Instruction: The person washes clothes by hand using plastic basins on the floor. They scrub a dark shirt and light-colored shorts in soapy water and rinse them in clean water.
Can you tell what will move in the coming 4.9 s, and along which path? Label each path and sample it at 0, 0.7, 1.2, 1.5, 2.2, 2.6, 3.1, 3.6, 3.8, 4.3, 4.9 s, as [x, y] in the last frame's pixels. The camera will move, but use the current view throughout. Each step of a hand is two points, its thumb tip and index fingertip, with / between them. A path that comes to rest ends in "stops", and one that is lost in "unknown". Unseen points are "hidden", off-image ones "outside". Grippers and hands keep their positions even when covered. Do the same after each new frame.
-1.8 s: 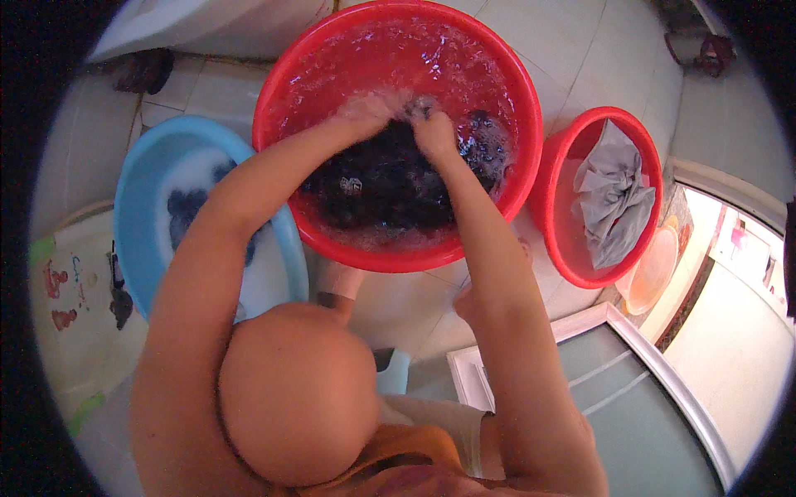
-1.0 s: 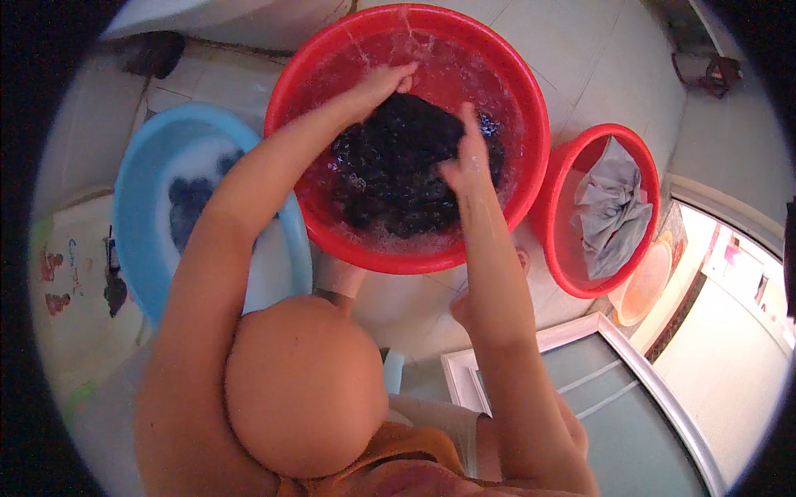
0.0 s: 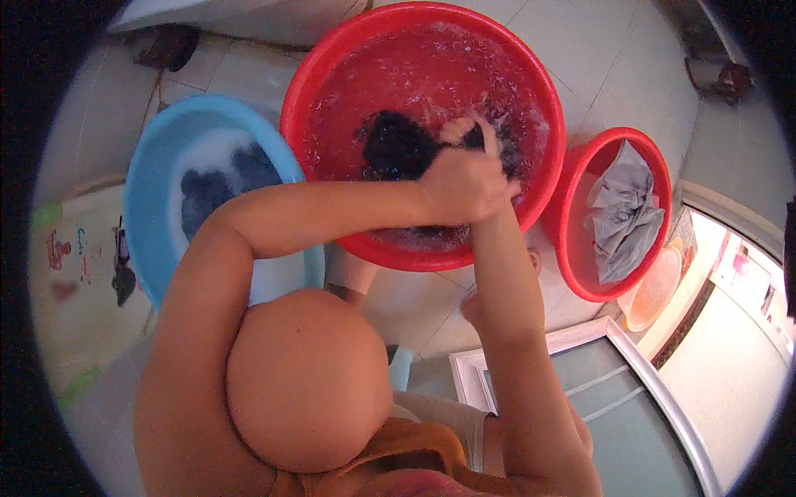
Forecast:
dark shirt: [417, 159] [411, 155] [420, 163] [423, 175] [410, 159] [424, 151] [405, 157] [426, 163] [405, 164] [431, 151] [427, 179]
left hand: [481, 145]/[464, 147] [484, 154]/[485, 140] [483, 152]/[471, 147] [422, 116]/[414, 113] [483, 180]/[471, 173] [388, 137]/[396, 119] [408, 99]/[398, 97] [423, 111]/[411, 103] [410, 100]/[397, 89] [424, 68]/[431, 82] [462, 130]/[447, 125]
right hand: [472, 107]/[452, 101] [462, 92]/[439, 88] [467, 107]/[454, 111] [473, 111]/[454, 110] [469, 122]/[445, 112] [440, 115]/[433, 114] [440, 98]/[409, 99] [484, 109]/[448, 108] [422, 124]/[429, 138] [518, 101]/[485, 88] [451, 99]/[426, 95]

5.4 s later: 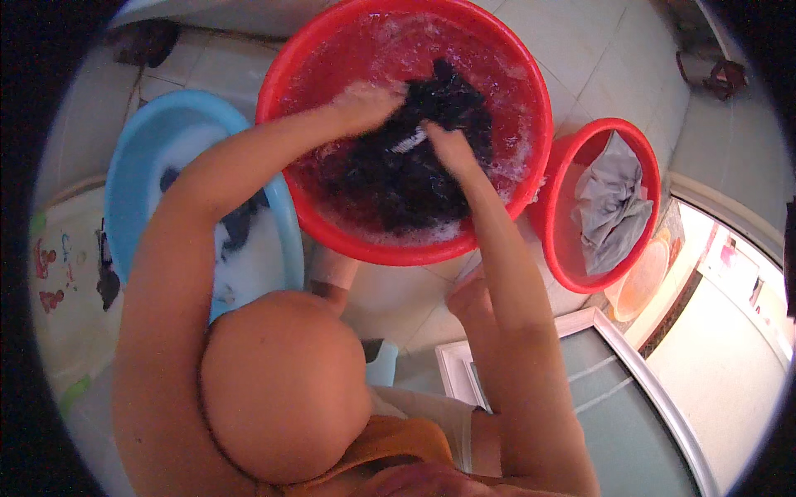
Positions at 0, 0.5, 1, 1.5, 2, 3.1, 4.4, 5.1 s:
dark shirt: [410, 155] [400, 148] [399, 158] [394, 168] [389, 159] [377, 159] [415, 137] [396, 143]
left hand: [397, 114]/[382, 103] [407, 74]/[399, 74] [419, 126]/[421, 95] [348, 128]/[351, 123] [399, 90]/[394, 72] [420, 95]/[418, 88] [461, 132]/[449, 120] [380, 90]/[373, 79]
right hand: [429, 123]/[426, 119] [448, 110]/[427, 105] [437, 128]/[451, 113] [454, 218]/[455, 209] [422, 84]/[402, 86] [438, 100]/[411, 98] [452, 89]/[428, 86] [424, 109]/[422, 105]

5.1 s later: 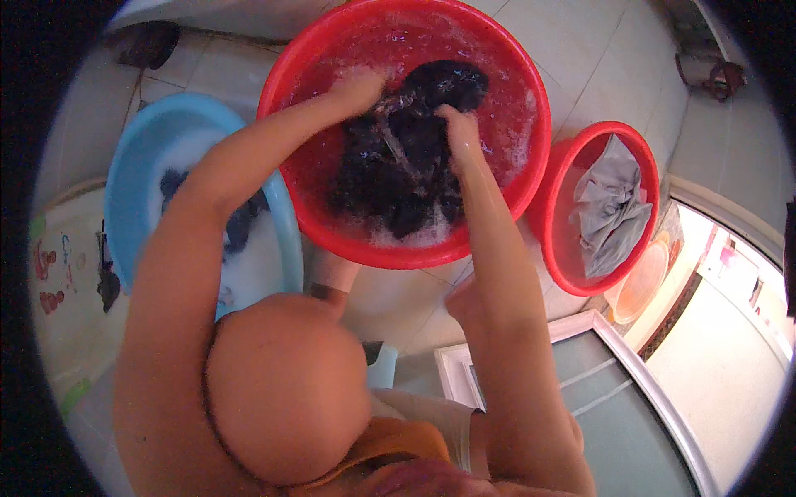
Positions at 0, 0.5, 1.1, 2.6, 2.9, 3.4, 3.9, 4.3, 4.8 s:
dark shirt: [404, 147] [399, 166] [419, 134] [417, 119] [406, 120] [398, 136] [426, 138] [421, 128] [415, 125]
left hand: [390, 94]/[384, 82] [442, 92]/[429, 92] [475, 152]/[463, 134] [359, 71]/[355, 57] [387, 102]/[387, 85] [423, 79]/[405, 87] [392, 106]/[387, 100] [384, 115]/[378, 111] [390, 116]/[385, 97]
right hand: [434, 114]/[431, 109] [469, 95]/[445, 94] [450, 97]/[427, 98] [483, 125]/[476, 134] [427, 119]/[425, 115] [462, 91]/[437, 95] [450, 149]/[456, 172] [449, 150]/[441, 164] [444, 119]/[429, 124]

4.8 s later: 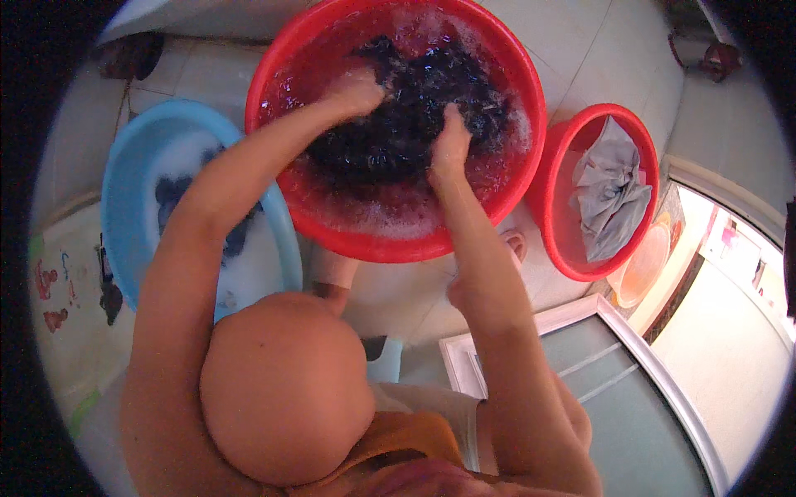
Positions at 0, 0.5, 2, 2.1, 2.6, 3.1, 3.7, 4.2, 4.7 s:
dark shirt: [404, 114] [406, 125] [404, 129] [394, 127] [430, 100] [426, 119] [416, 111] [436, 97] [429, 125]
left hand: [379, 108]/[372, 88] [375, 74]/[366, 76] [403, 113]/[392, 101] [381, 92]/[376, 87] [438, 155]/[427, 138] [369, 121]/[365, 101] [401, 123]/[384, 122] [421, 160]/[416, 148] [370, 139]/[364, 135]
right hand: [433, 106]/[419, 112] [474, 107]/[435, 97] [427, 109]/[405, 105] [454, 115]/[428, 109] [442, 116]/[411, 117] [446, 141]/[438, 130] [428, 145]/[404, 150] [430, 134]/[409, 131] [432, 162]/[422, 160]

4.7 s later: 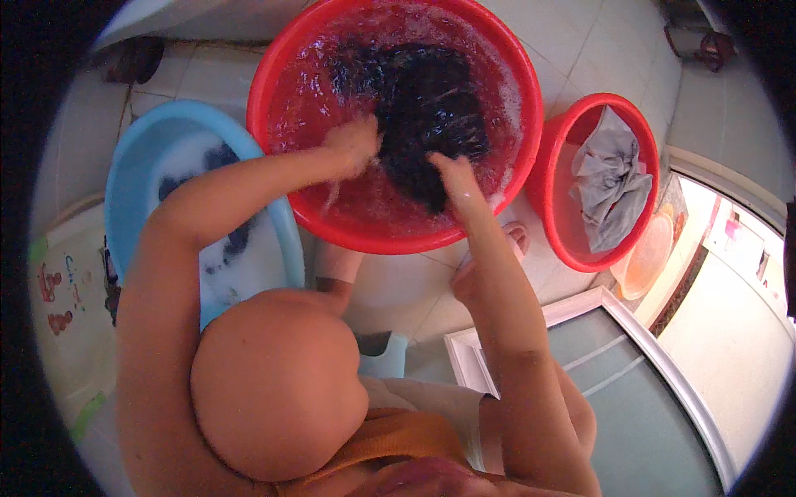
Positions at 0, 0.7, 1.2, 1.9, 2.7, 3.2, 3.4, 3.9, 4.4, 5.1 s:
dark shirt: [423, 114] [404, 121] [398, 128] [389, 139] [370, 153] [373, 172] [384, 162] [379, 161] [371, 157] [445, 152]
left hand: [366, 130]/[360, 127] [374, 117]/[371, 112] [393, 122]/[382, 115] [332, 169]/[308, 163] [372, 81]/[354, 77] [352, 139]/[373, 125] [361, 128]/[364, 121] [364, 112]/[369, 95] [389, 84]/[378, 82] [508, 5]/outside
right hand: [427, 149]/[417, 148] [429, 124]/[408, 130] [414, 142]/[407, 146] [391, 213]/[415, 207] [411, 145]/[420, 107] [429, 146]/[426, 124] [444, 115]/[450, 98] [420, 114]/[418, 111] [423, 88]/[400, 89] [637, 44]/[619, 14]

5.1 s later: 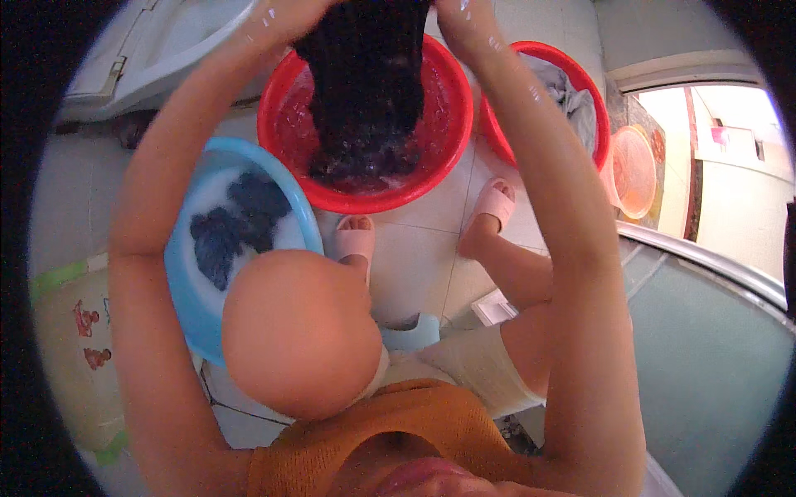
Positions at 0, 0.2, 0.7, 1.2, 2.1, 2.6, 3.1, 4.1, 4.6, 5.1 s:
dark shirt: [367, 81] [356, 79] [364, 96] [394, 96] [373, 108] [368, 106] [386, 119] [388, 128] [381, 126] [392, 123]
left hand: outside outside [308, 94]/[301, 86] [353, 107]/[349, 102] [361, 120]/[360, 124] [347, 104]/[351, 108] [364, 136]/[365, 116] [366, 144]/[365, 123] [429, 141]/[434, 105] [368, 140]/[361, 118]

